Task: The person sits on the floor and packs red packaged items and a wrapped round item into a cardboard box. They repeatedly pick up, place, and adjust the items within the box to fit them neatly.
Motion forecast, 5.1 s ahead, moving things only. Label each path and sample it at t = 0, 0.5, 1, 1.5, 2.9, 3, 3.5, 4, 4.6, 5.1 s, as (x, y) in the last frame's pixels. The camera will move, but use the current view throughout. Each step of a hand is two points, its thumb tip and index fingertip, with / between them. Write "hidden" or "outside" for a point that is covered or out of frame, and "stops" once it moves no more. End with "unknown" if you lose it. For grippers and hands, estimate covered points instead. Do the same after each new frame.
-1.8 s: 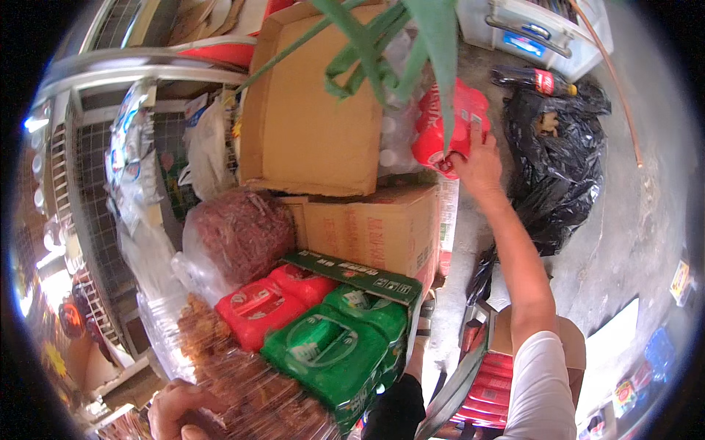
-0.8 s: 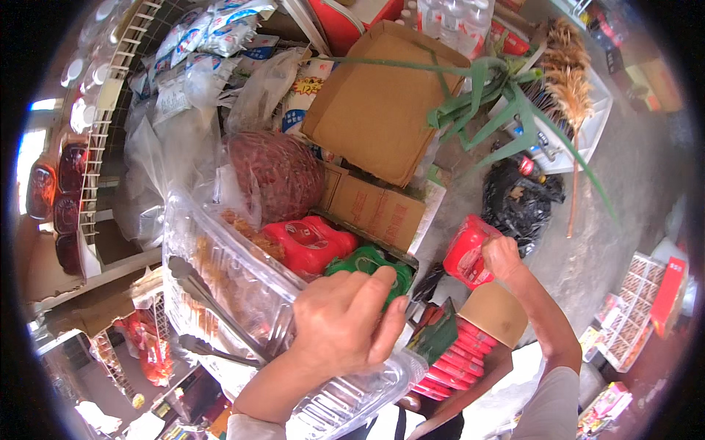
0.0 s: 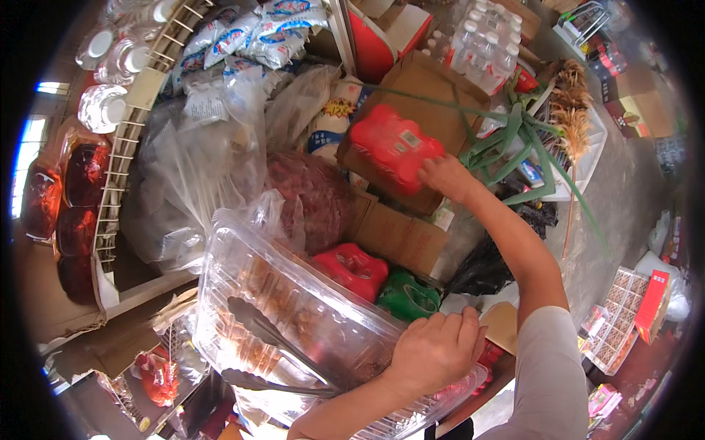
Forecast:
red shrink-wrapped six-pack of cans: (395, 146) (422, 167) (422, 167) (422, 167) (422, 167) (422, 167) (422, 167) (422, 167) (422, 167) (429, 174)
shallow cardboard tray: (413, 126) (415, 130) (430, 139) (428, 147) (434, 144) stops
left hand: (474, 329)/(467, 312) (468, 329)/(467, 309) (468, 329)/(463, 309) (463, 331)/(459, 306) (443, 301)/(434, 291) (440, 301)/(430, 291) (463, 311)/(443, 301) (473, 278)/(449, 259) (450, 338)/(441, 327) (455, 351)/(458, 339)
right hand: (430, 178)/(429, 175) (433, 211)/(441, 217) (458, 219)/(461, 222) (451, 215)/(454, 216) outside outside outside outside/(435, 438) (435, 245)/(456, 225) (426, 216)/(459, 187)

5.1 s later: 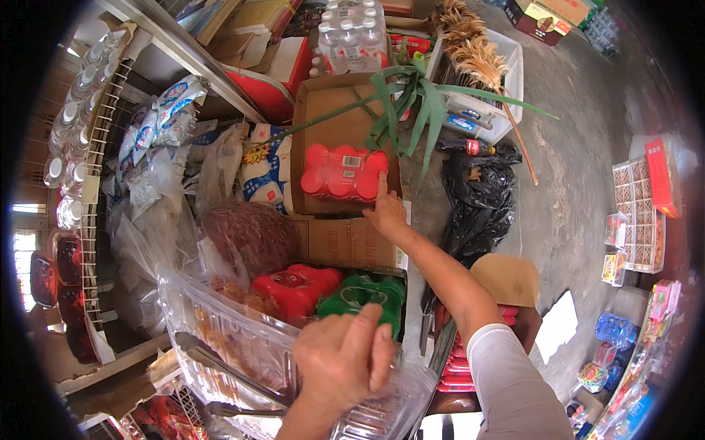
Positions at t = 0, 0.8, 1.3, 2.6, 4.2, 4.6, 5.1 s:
red shrink-wrapped six-pack of cans: (344, 173) (347, 154) (348, 146) (356, 141) stops
left hand: (383, 327)/(376, 311) (401, 340)/(389, 314) (412, 353)/(398, 320) (382, 338)/(372, 313) (376, 339)/(360, 317) (329, 303)/(328, 285) (325, 218)/(323, 207)
right hand: (367, 213)/(384, 172) (380, 176)/(374, 150) (335, 167)/(321, 153) (401, 249)/(398, 242) (378, 191)/(385, 185) (501, 250)/(494, 243) (532, 361)/(531, 345)

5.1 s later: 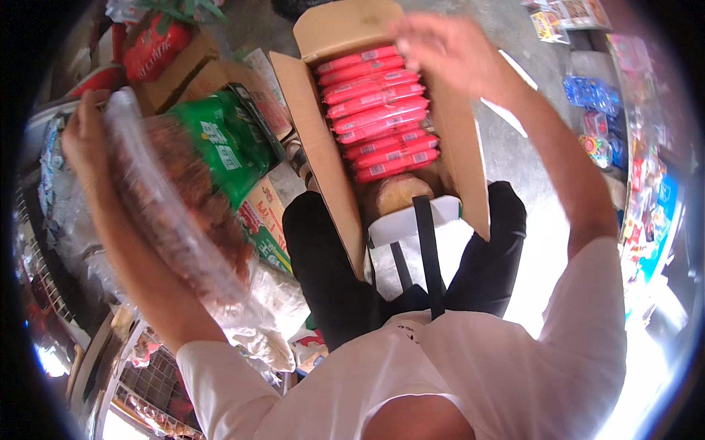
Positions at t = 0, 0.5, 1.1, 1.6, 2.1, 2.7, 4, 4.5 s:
long open cardboard box with flaps: (380, 126) (380, 126) (377, 121) (378, 127) (371, 117) (373, 120) (386, 123) (395, 122)
left hand: (89, 96)/(100, 94) (137, 65)/(122, 56) (394, 232)/(385, 205) (406, 247)/(396, 241) (395, 240)/(386, 230) (393, 246)/(397, 231) (365, 197)/(326, 179) (360, 176)/(325, 166)
right hand: (401, 49)/(388, 37) (490, 271)/(488, 261) (457, 272)/(455, 266) (440, 230)/(438, 221) (416, 230)/(413, 210) (409, 220)/(410, 216) (426, 192)/(433, 173) (391, 128)/(356, 79)

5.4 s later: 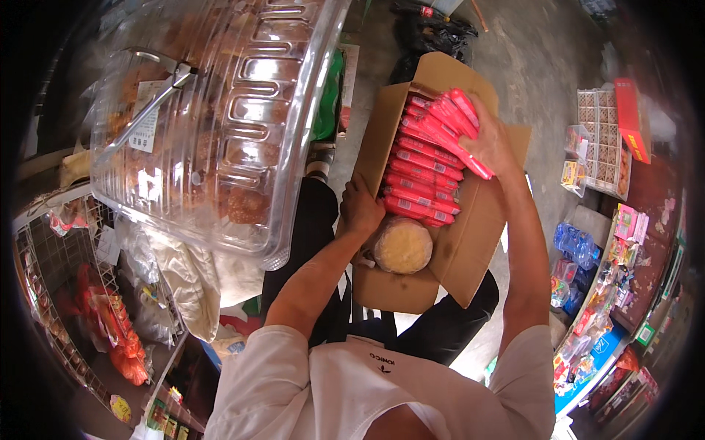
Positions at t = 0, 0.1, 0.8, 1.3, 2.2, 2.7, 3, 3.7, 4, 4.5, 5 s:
bundle of red noodle packets: (449, 129) (444, 122) (442, 112) (448, 114) stops
left hand: (377, 201)/(354, 174) (376, 201)/(354, 174) (375, 200)/(353, 174) (374, 199)/(353, 174) (374, 199)/(352, 174) (374, 199)/(353, 174) (379, 194)/(356, 174) (377, 196)/(352, 170) (376, 200)/(369, 161) (398, 206)/(417, 177) (395, 202)/(413, 178)
right hand: (464, 135)/(467, 95) (459, 130)/(457, 90) (457, 133)/(465, 96) (434, 167)/(438, 138) (414, 217)/(416, 188) (423, 224)/(426, 202) (433, 224)/(437, 200) (424, 218)/(425, 197) (428, 207)/(434, 191) (403, 240)/(415, 230) (402, 245)/(412, 232)

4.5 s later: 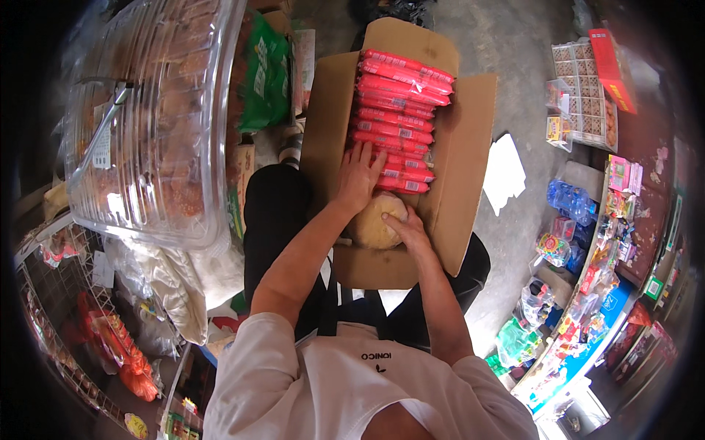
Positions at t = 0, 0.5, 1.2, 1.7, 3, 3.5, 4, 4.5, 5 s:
plastic-wrapped round stack of flatbreads: (380, 220) (375, 220) (372, 217) (409, 262) (271, 294) hidden hidden hidden hidden
bundle of red noodle packets: (397, 172) (397, 172) (397, 172) (397, 172) (397, 172) (388, 172) (380, 216) (378, 203) (376, 217)
left hand: (370, 180)/(384, 147) (367, 177)/(381, 149) (368, 216)/(348, 194) (385, 299)/(386, 265) (226, 262)/(265, 255) unknown
right hand: (382, 215)/(395, 203) (380, 220)/(391, 206) (385, 203)/(379, 198) (446, 239)/(415, 214) (300, 294)/(300, 244) (381, 178)/(391, 155) (399, 198)/(400, 194) (385, 210)/(387, 178) (375, 224)/(375, 190)

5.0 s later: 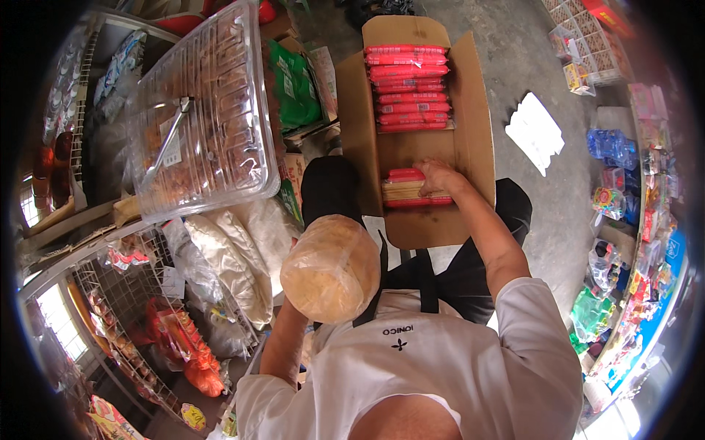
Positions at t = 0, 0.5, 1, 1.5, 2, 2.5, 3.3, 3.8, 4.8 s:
plastic-wrapped round stack of flatbreads: hidden hidden hidden (336, 274) (337, 278) (339, 271) (337, 261) (418, 196) (411, 191)
bundle of red noodle packets: (407, 60) (407, 60) (407, 60) (407, 60) (405, 63) (415, 121) (421, 151) stops
right hand: (422, 197)/(416, 167) (414, 130)/(418, 99) (416, 135)/(411, 102) (404, 121)/(389, 108) (411, 77)/(390, 44) (426, 141)/(412, 103) (447, 188)/(449, 173) (459, 191)/(448, 181) (435, 184)/(437, 177)

